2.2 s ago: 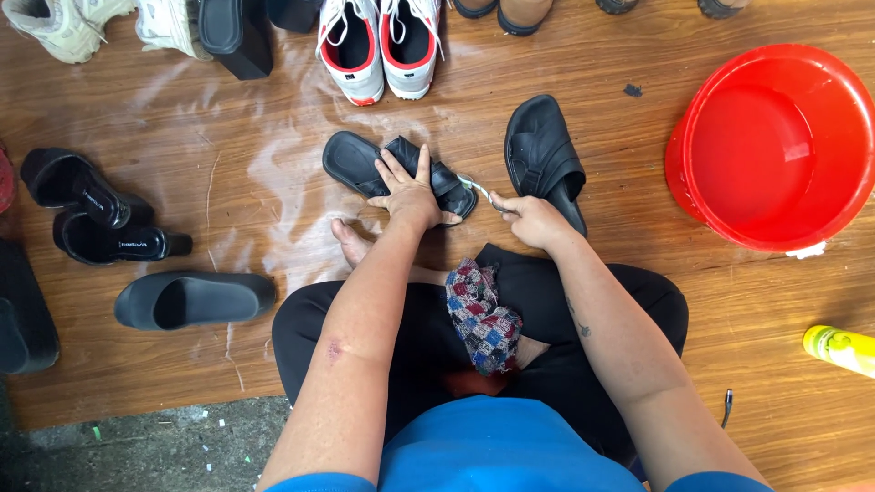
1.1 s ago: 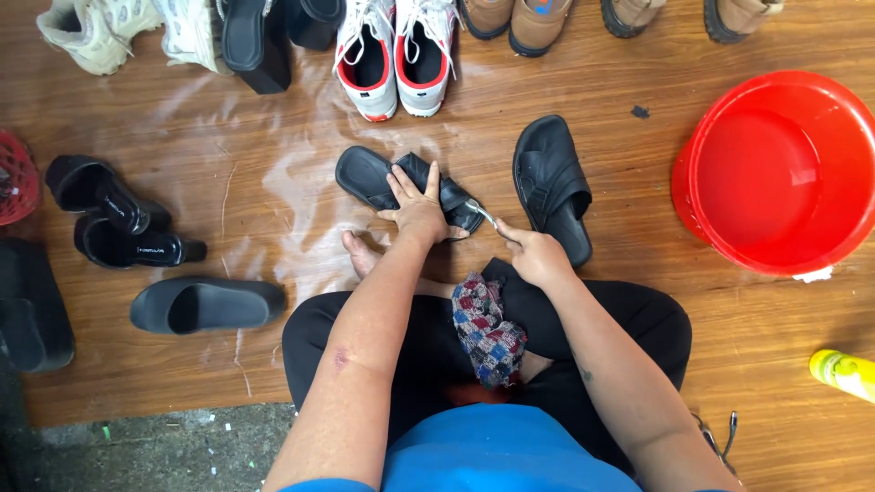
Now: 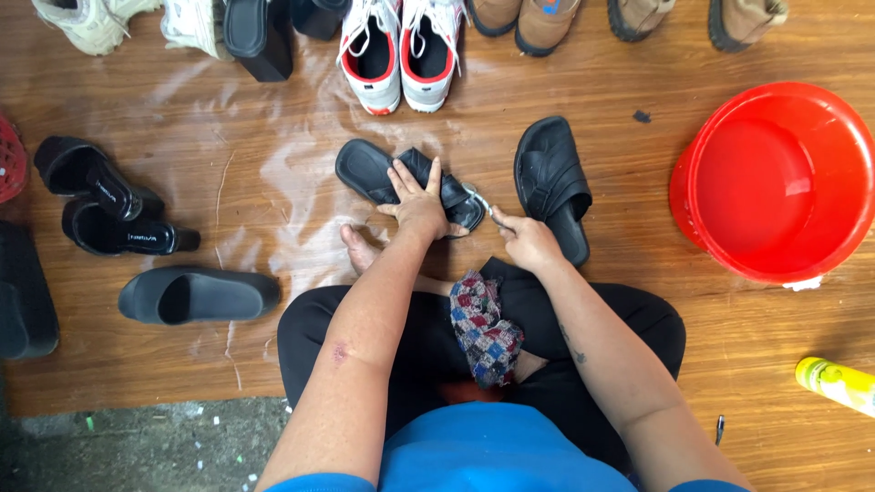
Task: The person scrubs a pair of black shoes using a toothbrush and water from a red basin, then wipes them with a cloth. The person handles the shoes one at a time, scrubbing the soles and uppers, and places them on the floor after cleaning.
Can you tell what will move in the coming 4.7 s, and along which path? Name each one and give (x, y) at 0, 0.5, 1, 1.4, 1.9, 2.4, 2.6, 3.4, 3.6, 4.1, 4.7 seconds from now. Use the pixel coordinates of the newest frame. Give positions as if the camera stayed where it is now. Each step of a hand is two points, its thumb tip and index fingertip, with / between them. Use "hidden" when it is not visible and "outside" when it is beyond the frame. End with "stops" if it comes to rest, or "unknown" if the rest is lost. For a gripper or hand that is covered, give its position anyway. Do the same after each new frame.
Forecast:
black cross-strap sandal: (409, 186) (408, 186) (409, 182) (413, 197) (389, 153) (475, 191) (468, 190) (505, 215) (482, 180) (418, 184) (422, 181)
toothbrush: (488, 208) (494, 217) (499, 221) (513, 259) (573, 242) (562, 250) (555, 256) (586, 149) (620, 156) (549, 191) (523, 210)
left hand: (465, 236)/(434, 158) (465, 234)/(435, 158) (459, 235)/(436, 156) (436, 202)/(413, 180) (410, 202)/(399, 200) (468, 242)/(465, 243) (464, 242)/(462, 242) (479, 267)/(478, 260) (440, 237)/(448, 226) (460, 262)/(450, 218) (481, 252)/(477, 215)
right hand: (501, 230)/(490, 213) (511, 245)/(498, 225) (516, 246)/(504, 228) (537, 293)/(530, 265) (568, 279)/(575, 256) (560, 284)/(566, 261) (554, 287)/(560, 264) (533, 195)/(561, 167) (542, 180)/(566, 167) (534, 217)/(529, 210) (526, 245)/(529, 213)

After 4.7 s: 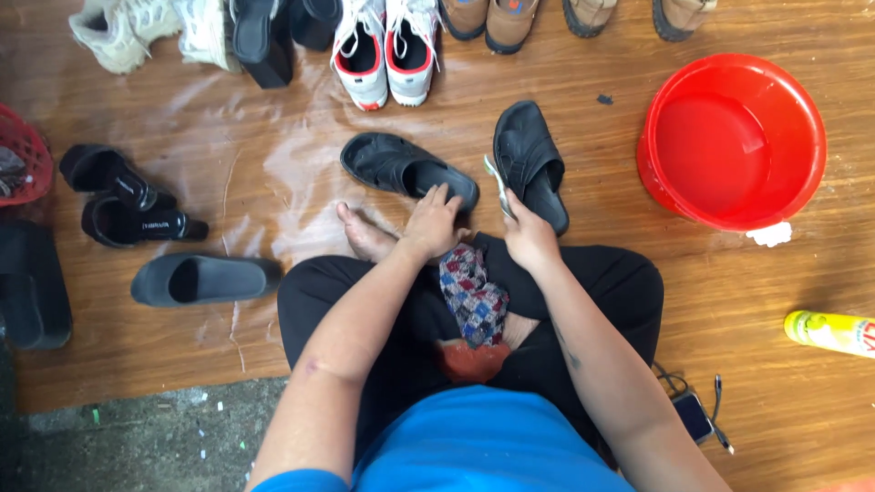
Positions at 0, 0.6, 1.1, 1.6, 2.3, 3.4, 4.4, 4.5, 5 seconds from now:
black cross-strap sandal: (409, 171) (381, 174) stops
toothbrush: (500, 189) (475, 190) (469, 191) (465, 193) (465, 193) (467, 190) (474, 178) stops
left hand: (467, 233)/(461, 201) (448, 201)/(419, 163) (444, 206)/(420, 164) (449, 203)/(421, 167) (448, 204)/(421, 167) (448, 198)/(414, 170) stops
right hand: (506, 220)/(507, 192) (490, 218)/(479, 195) (485, 222)/(473, 199) (480, 221)/(467, 201) (478, 221)/(467, 201) (482, 217)/(471, 197) (488, 196)/(478, 181) (493, 203)/(483, 191) (490, 201)/(479, 189)

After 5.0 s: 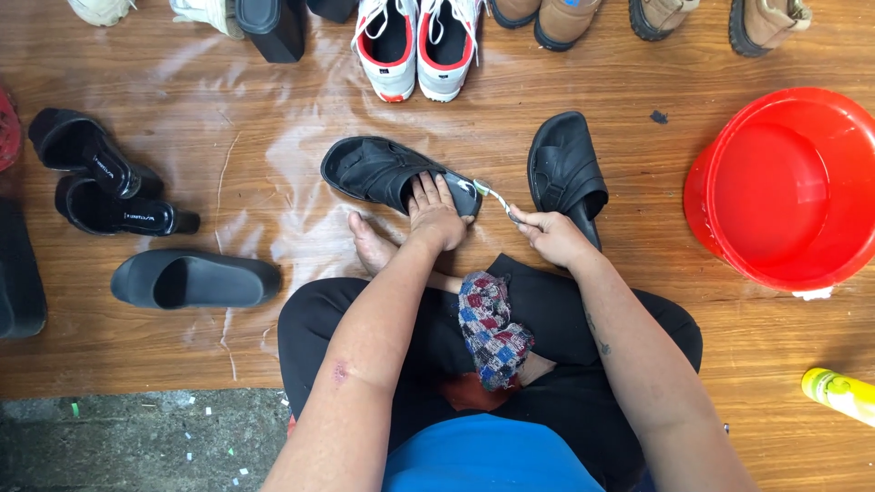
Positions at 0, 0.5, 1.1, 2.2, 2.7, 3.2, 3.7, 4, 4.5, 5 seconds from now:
toothbrush: (502, 201) (491, 196) (497, 201) (473, 192) (480, 194) (477, 192) (497, 200) (506, 199) (598, 204) (579, 218)
left hand: (471, 217)/(437, 178) (471, 216)/(436, 178) (469, 215)/(435, 175) (471, 216)/(436, 177) (472, 215)/(437, 177) (473, 215)/(439, 177) (472, 215)/(437, 176) (475, 213)/(440, 175) (379, 184)/(365, 167) (414, 184)/(418, 169)
right hand: (521, 226)/(510, 209) (511, 222)/(499, 204) (515, 228)/(504, 210) (485, 216)/(474, 205) (499, 224)/(488, 212) (497, 221)/(484, 208) (520, 236)/(505, 209) (523, 236)/(514, 215) (601, 249)/(605, 219) (584, 252)/(588, 222)

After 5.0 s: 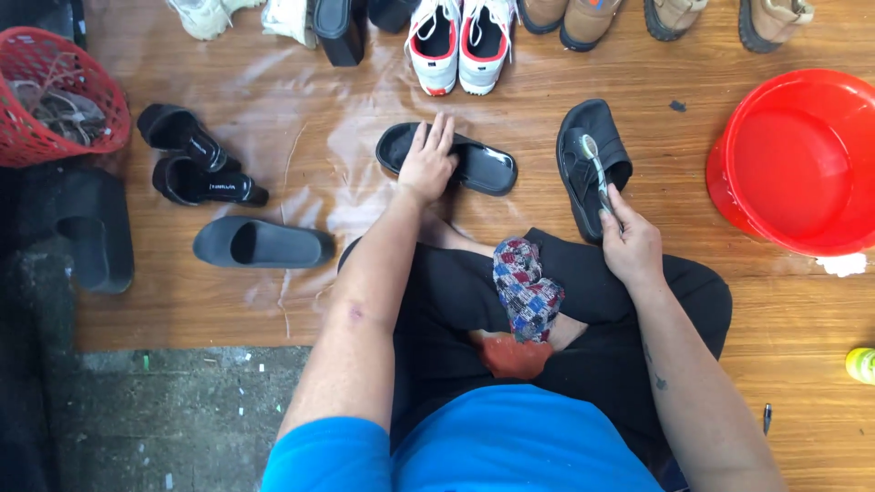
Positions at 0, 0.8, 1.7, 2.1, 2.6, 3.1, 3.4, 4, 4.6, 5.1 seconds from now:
black cross-strap sandal: (446, 159) (480, 143) (490, 170) (495, 167) (497, 167) (494, 167) (501, 173) (517, 188) stops
toothbrush: (602, 180) (609, 168) (555, 180) (522, 173) (521, 158) (517, 151) (528, 177) (517, 280) (599, 279) (605, 288)
checkered knit cloth: (526, 290) (526, 290) (526, 290) (526, 290) (526, 290) (526, 290) (526, 290) (518, 322) (541, 388) (541, 388)
left hand: (451, 167)/(455, 155) (482, 154)/(460, 159) (517, 194)/(499, 153) (510, 186)/(485, 158) (511, 188)/(487, 159) (512, 190)/(488, 157) (511, 183)/(481, 139) (497, 227)/(474, 213) (476, 276)/(472, 271) (486, 320)/(456, 291)
right hand: (607, 212)/(610, 184) (611, 206)/(614, 182) (562, 216)/(562, 187) (533, 209)/(523, 183) (523, 193)/(520, 169) (522, 187)/(518, 161) (536, 213)/(532, 187) (513, 316)/(525, 277) (566, 305)/(567, 302) (571, 314)/(571, 311)

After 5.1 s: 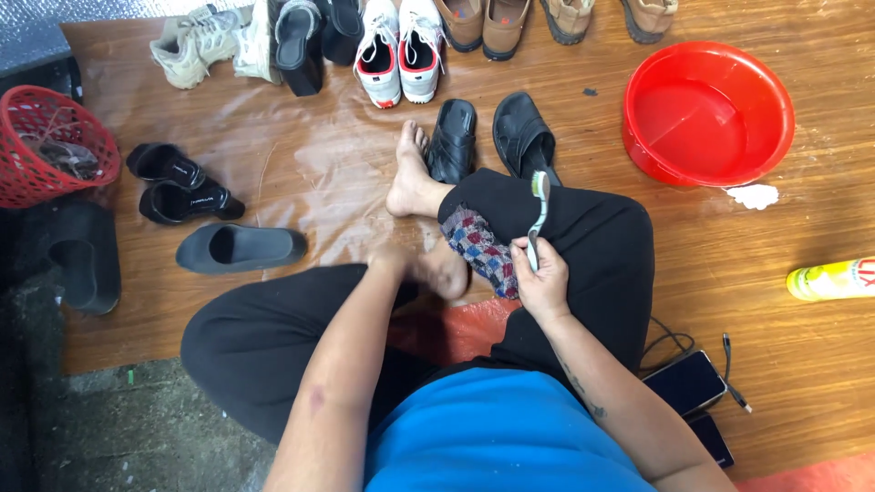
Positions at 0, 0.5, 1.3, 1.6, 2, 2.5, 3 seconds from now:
toothbrush: (539, 219) (551, 202) (552, 212) (507, 237) (543, 239) (624, 202) (594, 212)
left hand: (436, 256)/(411, 242) (410, 279)/(379, 263) (310, 226)/(271, 213) (299, 201)/(257, 194) (302, 201)/(259, 196) (296, 206)/(251, 206) (317, 165)/(269, 162)
right hand: (515, 249)/(514, 245) (523, 234)/(523, 230) (525, 245)/(525, 240) (493, 262)/(491, 256) (527, 261)/(526, 256) (602, 222)/(602, 219) (587, 225)/(584, 223)

